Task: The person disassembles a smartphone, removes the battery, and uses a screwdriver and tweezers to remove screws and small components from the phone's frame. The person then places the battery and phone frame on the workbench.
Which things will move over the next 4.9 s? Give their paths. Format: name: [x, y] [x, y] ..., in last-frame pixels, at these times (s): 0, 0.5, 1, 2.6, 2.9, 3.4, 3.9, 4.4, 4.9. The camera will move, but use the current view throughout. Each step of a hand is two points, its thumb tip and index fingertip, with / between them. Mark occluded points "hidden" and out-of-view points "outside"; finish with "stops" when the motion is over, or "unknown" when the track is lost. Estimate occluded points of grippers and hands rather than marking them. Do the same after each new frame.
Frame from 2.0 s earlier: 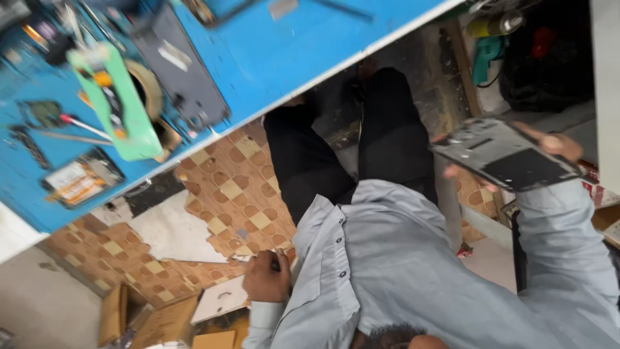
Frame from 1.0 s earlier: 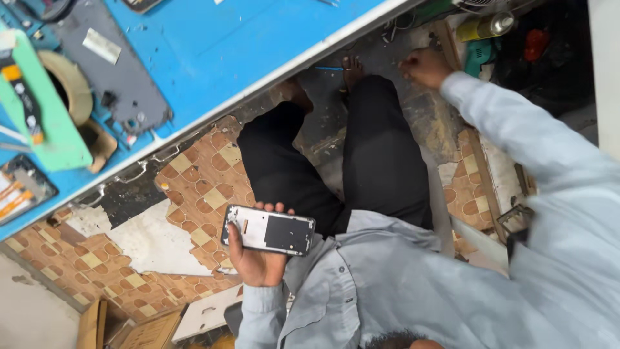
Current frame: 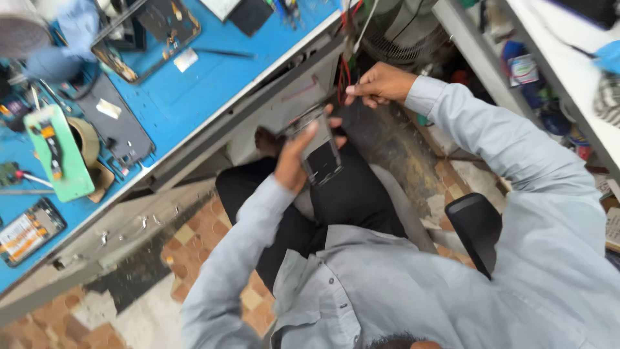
black and silver phone frame: [316, 147] [370, 117] [338, 94] [274, 131] [277, 105] [313, 94] [394, 117] [416, 138] [296, 113]
blue electric rotary tool: [608, 58] [608, 58] [608, 58] [608, 58] [608, 58] [619, 75] outside [498, 167] [485, 192]
thin blue pry tool: hidden hidden [376, 121] hidden outside outside outside outside hidden
black charging cable: [554, 35] [554, 35] [554, 35] [554, 35] [554, 35] [554, 35] outside [355, 41] hidden
left hand: [312, 124]/[330, 113] [385, 78]/[399, 80] [310, 55]/[350, 58] [238, 98]/[278, 99] [246, 64]/[290, 75] [288, 41]/[332, 62] [394, 60]/[435, 87] [411, 88]/[469, 101] [256, 66]/[335, 79]
right hand: [333, 88]/[339, 106] [370, 67]/[380, 91] [375, 136]/[382, 137] unknown

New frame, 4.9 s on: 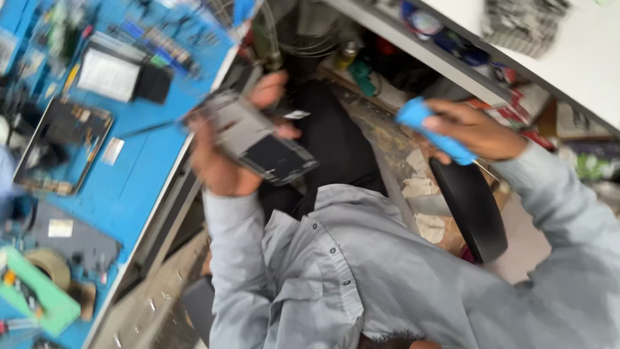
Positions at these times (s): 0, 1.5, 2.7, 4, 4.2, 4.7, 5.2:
black and silver phone frame: [252, 138] [189, 209] [164, 344] outside outside outside outside
blue electric rotary tool: [436, 131] [217, 133] [290, 273] [295, 327] [296, 335] outside outside
left hand: [202, 115]/[271, 96] [144, 217]/[181, 170] outside/[141, 309] outside/[168, 328] outside/[150, 333] outside outside
right hand: [430, 125]/[413, 117] [234, 109]/[233, 122] [310, 242]/[269, 238] [319, 284]/[275, 287] [318, 292]/[273, 293] [324, 330]/[290, 311] [325, 333]/[292, 314]

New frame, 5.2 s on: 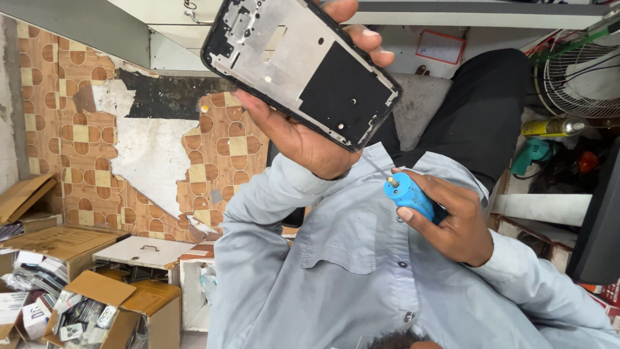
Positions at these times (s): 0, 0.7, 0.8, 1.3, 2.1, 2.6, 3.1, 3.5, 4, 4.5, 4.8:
black and silver phone frame: [302, 70] [321, 76] [317, 74] [329, 87] [301, 81] [290, 84] [284, 80] [304, 91] [329, 106] stops
blue electric rotary tool: [413, 198] [409, 193] [410, 191] [400, 189] [402, 189] [398, 189] [392, 188] [406, 185] [395, 188] stops
left hand: [231, 103]/[297, 14] [245, 112]/[336, 36] [244, 111]/[330, 33] [250, 115]/[342, 48] [223, 116]/[299, 26] [213, 121]/[277, 34] [220, 131]/[264, 33] [235, 131]/[299, 43] [254, 139]/[339, 64] [251, 135]/[339, 70] [251, 134]/[343, 65]
right hand: [400, 213]/[397, 173] [397, 210]/[395, 168] [398, 208]/[398, 165] [390, 206]/[389, 166] [391, 204]/[394, 166] [386, 204]/[388, 162] [382, 202]/[385, 162] [392, 197]/[396, 156] [383, 202]/[385, 163] stops

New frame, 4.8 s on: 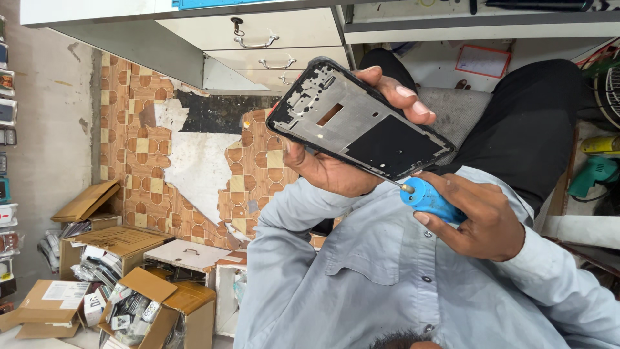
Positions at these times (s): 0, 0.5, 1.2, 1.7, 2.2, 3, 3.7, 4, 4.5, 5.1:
black and silver phone frame: [358, 120] [345, 109] [351, 124] [365, 132] [383, 108] [380, 124] [396, 133] [397, 130] [363, 92] [440, 149]
blue electric rotary tool: [431, 201] [434, 200] [428, 203] [426, 203] [410, 215] [428, 192] [420, 201] [423, 210] [430, 228] [575, 149]
left hand: [283, 145]/[372, 80] [272, 138]/[351, 76] [279, 161]/[352, 83] [299, 172]/[371, 96] [317, 144]/[388, 73] [287, 154]/[379, 85] [308, 170]/[394, 97] [318, 182]/[389, 84] [362, 187]/[316, 82] [436, 84]/[493, 129]
right hand: [417, 215]/[420, 175] [420, 213]/[422, 172] [414, 218]/[414, 177] [413, 218]/[414, 173] [402, 231]/[402, 183] [414, 203]/[427, 156] [408, 213]/[418, 161] [408, 227]/[413, 171] [420, 238]/[405, 204] [516, 149]/[556, 133]

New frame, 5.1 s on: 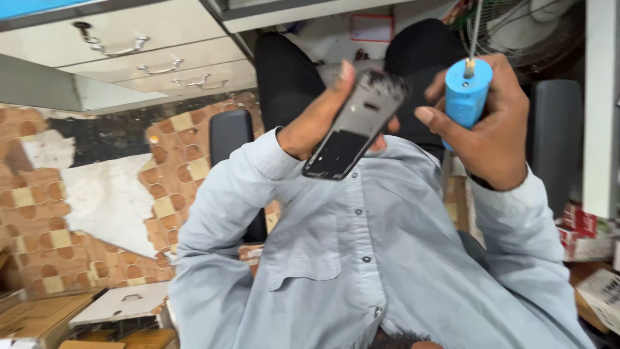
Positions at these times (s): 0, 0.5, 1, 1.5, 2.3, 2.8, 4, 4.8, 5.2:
black and silver phone frame: [356, 125] [363, 146] [312, 63] [312, 73] [337, 71] [350, 77] [351, 86] [335, 72] [334, 72]
blue electric rotary tool: [464, 101] [454, 101] [428, 120] [531, 307] [459, 122] [488, 97] [467, 111] [426, 159] [407, 162]
left hand: [335, 63]/[397, 94] [356, 79]/[409, 105] [295, 75]/[345, 30] [248, 70]/[347, 52] [284, 46]/[370, 45] [318, 49]/[378, 59] [329, 42]/[389, 67] [292, 40]/[359, 31] [282, 43]/[352, 33]
right hand: [419, 111]/[447, 89] [418, 113]/[436, 81] [419, 106]/[429, 100] outside [451, 122]/[451, 92] [466, 104]/[477, 51] [458, 125]/[448, 82] [422, 171]/[410, 127] [400, 177]/[389, 130]

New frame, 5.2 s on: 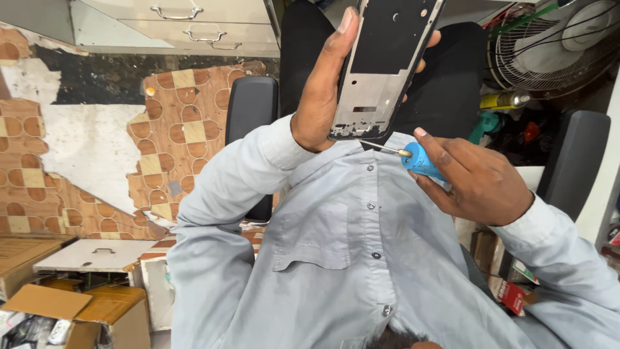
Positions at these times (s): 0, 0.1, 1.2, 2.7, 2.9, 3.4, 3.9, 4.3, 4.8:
black and silver phone frame: [386, 60] [386, 60] [360, 50] [280, 51] [287, 56] [287, 58] [294, 64] [310, 73] [313, 71]
blue electric rotary tool: [429, 163] [426, 162] [420, 159] [365, 174] [363, 175] [374, 170] [368, 168] [366, 167] [381, 160]
left hand: [342, 19]/[411, 23] [342, 18]/[412, 24] [299, 25]/[383, 17] [216, 103]/[301, 9] [223, 105]/[305, 14] [212, 98]/[291, 17] [207, 106]/[310, 23] [215, 121]/[330, 32] [228, 103]/[321, 27]
right hand: [417, 176]/[420, 128] [415, 176]/[416, 128] [409, 174]/[408, 127] [347, 191]/[346, 144] [345, 190]/[346, 144] [356, 181]/[360, 135] [350, 180]/[355, 137] [350, 180]/[355, 137] [362, 168]/[377, 121]

